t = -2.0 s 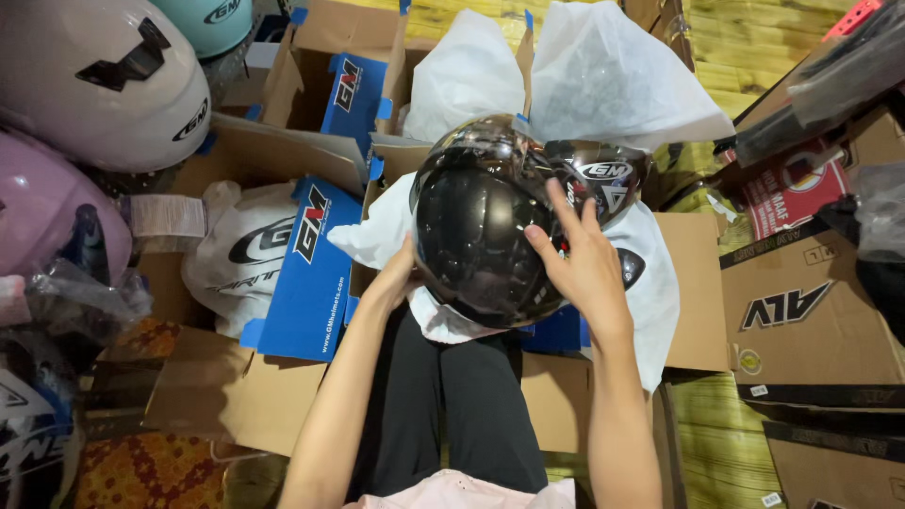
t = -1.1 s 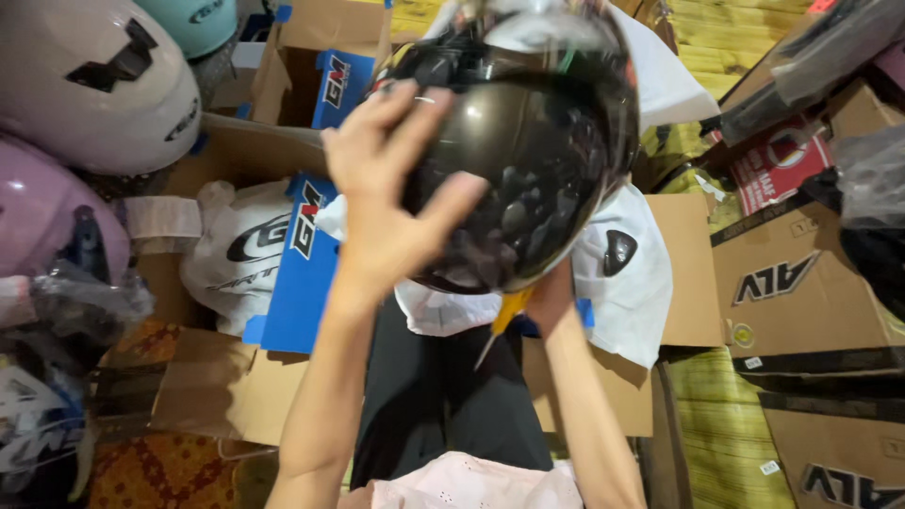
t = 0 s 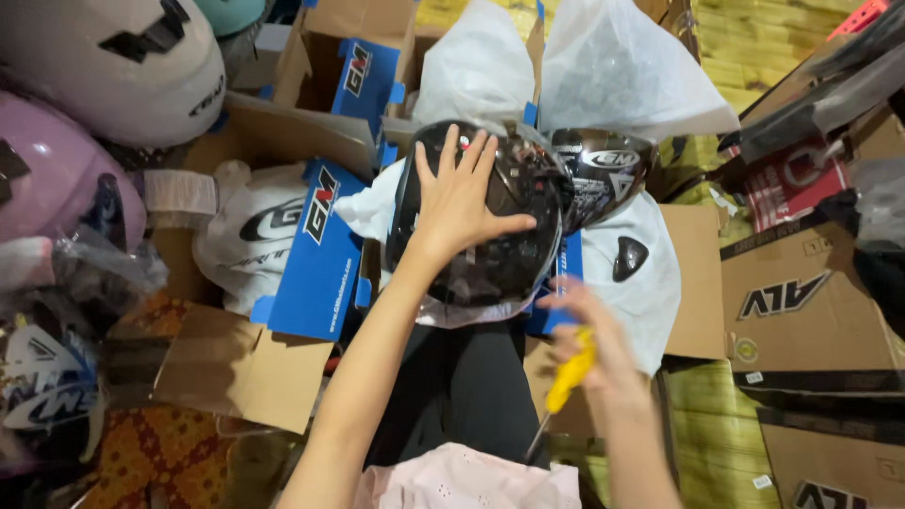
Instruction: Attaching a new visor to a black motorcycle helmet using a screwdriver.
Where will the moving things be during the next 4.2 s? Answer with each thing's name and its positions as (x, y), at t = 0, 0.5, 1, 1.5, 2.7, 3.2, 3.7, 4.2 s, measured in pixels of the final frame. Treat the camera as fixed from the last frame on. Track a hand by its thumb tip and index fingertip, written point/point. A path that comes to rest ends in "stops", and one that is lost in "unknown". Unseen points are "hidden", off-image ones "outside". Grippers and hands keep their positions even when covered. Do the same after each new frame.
yellow-handled screwdriver: (566, 382) (591, 155) (566, 136) (546, 118) (541, 122) (550, 123) (541, 119) (544, 115)
left hand: (540, 236)/(494, 150) (529, 218)/(492, 160) (529, 226)/(493, 165) (523, 220)/(486, 157) (544, 211)/(489, 178) (545, 211)/(507, 168) (540, 209)/(514, 179) (540, 210)/(514, 173)
right hand: (571, 298)/(552, 286) (718, 33)/(726, 43) (636, 7)/(654, 23) (585, 15)/(566, 59) (516, 94)/(579, 99) (541, 30)/(519, 41) (539, 109)/(534, 68) (553, 59)/outside

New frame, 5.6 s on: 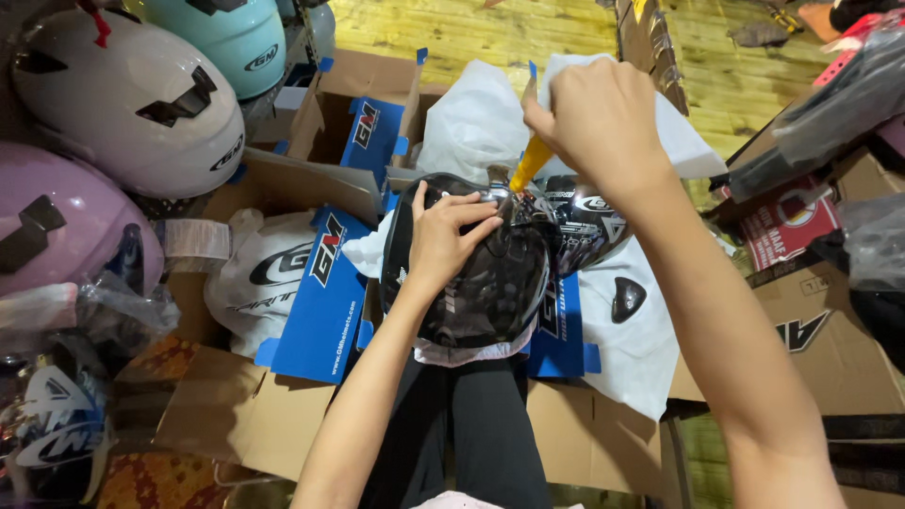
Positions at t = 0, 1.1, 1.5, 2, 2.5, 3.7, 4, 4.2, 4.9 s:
yellow-handled screwdriver: (529, 161) (518, 169) (517, 169) (522, 176) (522, 167) (559, 147) (633, 227) (600, 277) (549, 252)
left hand: (501, 230)/(501, 221) (513, 244)/(497, 226) (513, 245)/(496, 228) (512, 246)/(497, 228) (511, 247)/(497, 227) (500, 231)/(497, 232) (503, 235)/(495, 228) (502, 234)/(494, 226) (477, 230)/(472, 225)
right hand: (539, 93)/(582, 124) (501, 143)/(525, 105) (488, 136)/(484, 98) (516, 107)/(556, 93) (532, 132)/(499, 103) (609, 68)/(618, 88) (554, 194)/(587, 230) (552, 205)/(559, 241) (554, 191)/(553, 196)

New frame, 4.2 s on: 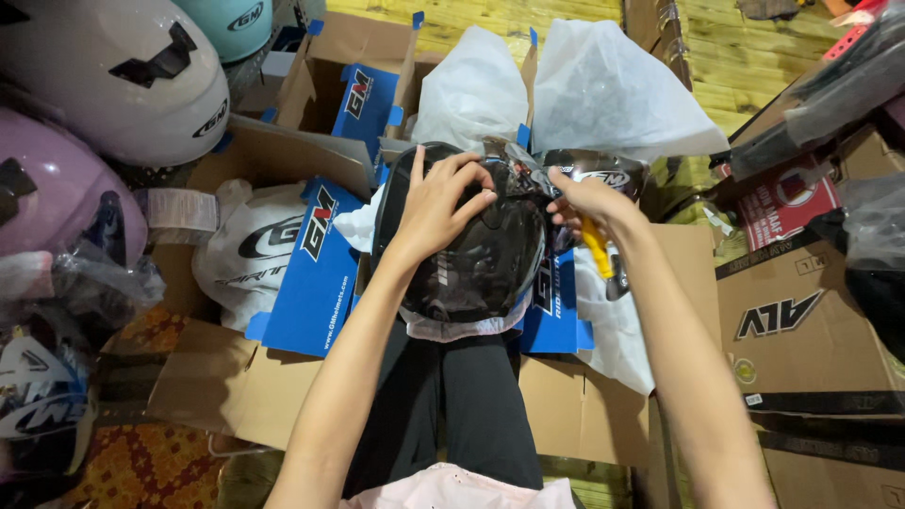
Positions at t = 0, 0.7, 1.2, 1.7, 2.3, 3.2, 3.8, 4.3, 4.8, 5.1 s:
yellow-handled screwdriver: (597, 252) (546, 226) (657, 223) (748, 172) hidden hidden hidden hidden hidden (567, 225)
tinted visor with printed film: (523, 170) (526, 163) (541, 157) (617, 153) (610, 171) (574, 188) stops
left hand: (498, 204)/(490, 197) (473, 200)/(468, 194) (461, 196)/(457, 196) (461, 192)/(456, 194) (447, 192)/(442, 189) (455, 192)/(447, 189) (467, 192)/(462, 188) (483, 194)/(478, 189) (487, 198)/(480, 195) (489, 199)/(484, 196)
right hand: (551, 176)/(556, 214) (553, 162)/(551, 168) (637, 151)/(632, 153) (675, 123)/(684, 134) (624, 149)/(635, 160) (645, 202)/(668, 209) (484, 225)/(504, 152) (484, 225)/(486, 175) (488, 223)/(492, 173) (581, 158)/(578, 94)

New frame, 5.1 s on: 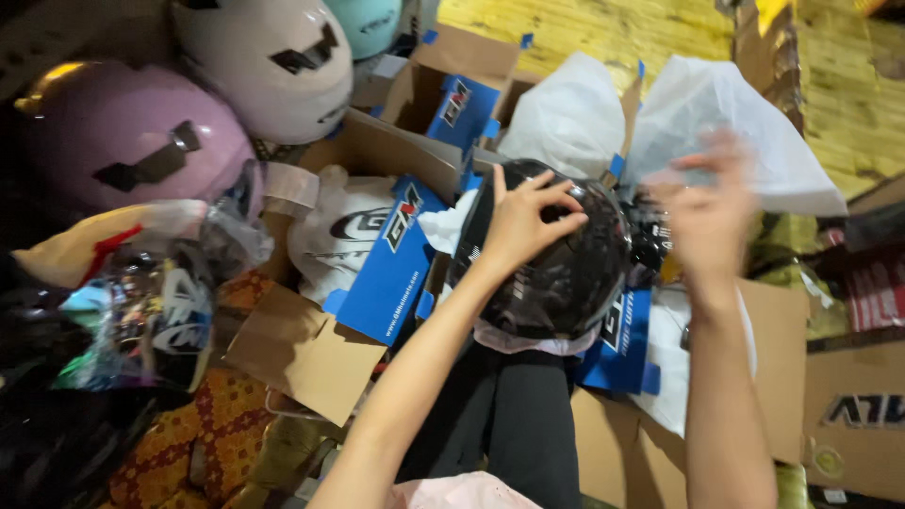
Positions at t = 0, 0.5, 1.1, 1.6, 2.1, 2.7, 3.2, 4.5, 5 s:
yellow-handled screwdriver: (670, 266) (669, 167) (646, 169) (661, 165) (631, 163) (643, 161) (646, 147) (656, 164) (658, 160)
left hand: (589, 226)/(583, 222) (592, 232)/(578, 224) (593, 236)/(581, 229) (594, 238)/(580, 233) (601, 253)/(586, 211) (610, 255)/(591, 212) stops
right hand: (699, 202)/(710, 138) (784, 63)/(823, 50) (709, 74)/(736, 57) (711, 82)/(732, 51) (636, 159)/(640, 135) (640, 166)/(648, 138) (684, 109)/(668, 112) (672, 135)/(667, 99) (701, 127)/(669, 97)

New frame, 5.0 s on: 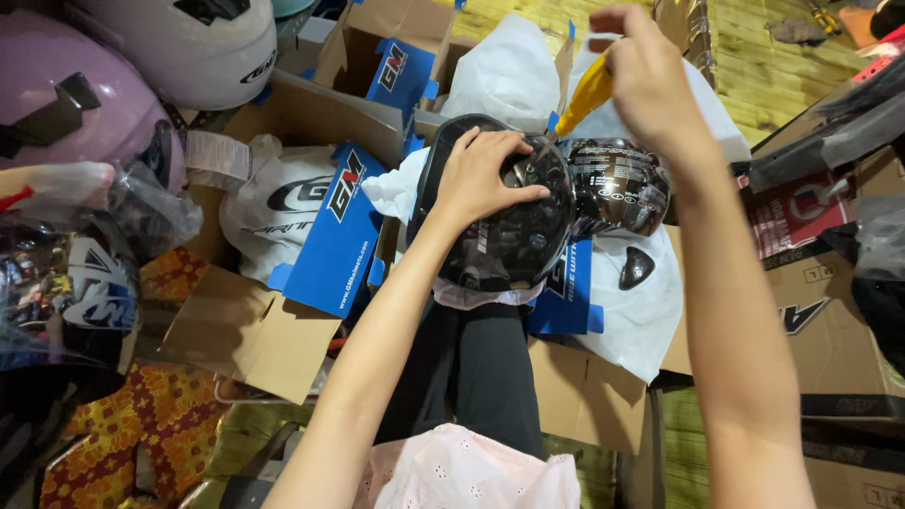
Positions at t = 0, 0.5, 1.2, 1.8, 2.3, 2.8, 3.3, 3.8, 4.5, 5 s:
right hand: (621, 59)/(592, 32) (614, 59)/(590, 30) (575, 64)/(595, 57) (553, 54)/(618, 77) (580, 54)/(595, 61) (569, 87)/(565, 48) (595, 83)/(573, 59) (591, 106)/(586, 79) (566, 86)/(595, 38) (580, 56)/(588, 40)

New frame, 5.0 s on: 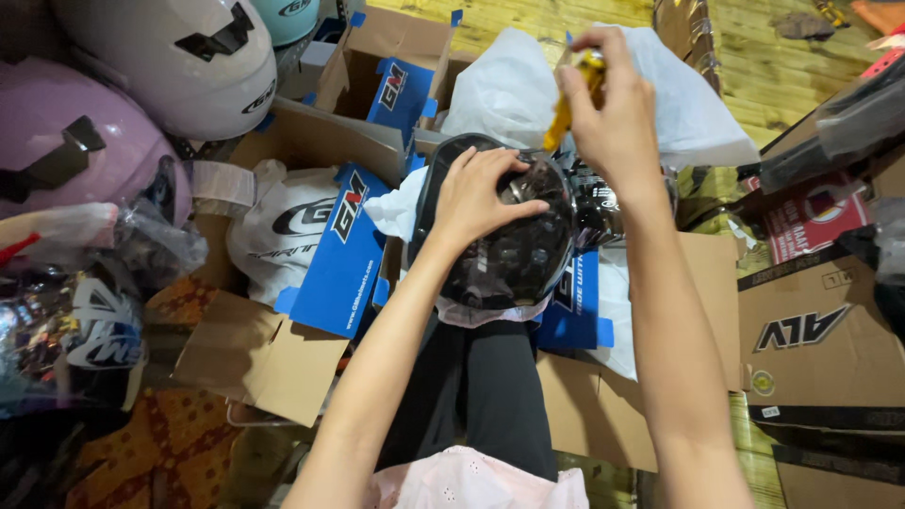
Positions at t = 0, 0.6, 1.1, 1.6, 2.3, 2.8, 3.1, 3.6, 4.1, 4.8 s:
black motorcycle helmet: (491, 223) (495, 223) (493, 224) (484, 228) (511, 239) (506, 226) (513, 227) stops
yellow-handled screwdriver: (564, 110) (568, 112) (569, 104) (669, 231) (607, 317) (601, 278) (666, 285) (650, 329) (659, 351) (660, 357)
small black helmet side cover: (648, 282) (648, 282) (648, 282) (648, 282) (648, 282) (648, 282) (659, 277) (656, 275) (651, 284) (665, 289)
left hand: (548, 212)/(523, 180) (551, 214)/(528, 180) (471, 168)/(443, 144) (403, 205)/(422, 213) (406, 206)/(438, 214) (467, 209)/(437, 159) (493, 230)/(454, 168) (522, 234)/(497, 171) (540, 210)/(514, 161) (537, 202)/(515, 169)
right hand: (568, 78)/(575, 61) (574, 99)/(574, 58) (542, 90)/(594, 77) (652, 179)/(664, 181) (612, 246)/(598, 252) (581, 196)/(573, 211) (652, 272)/(684, 275) (632, 286)/(669, 288) (646, 300)/(652, 301) (661, 301)/(661, 306)

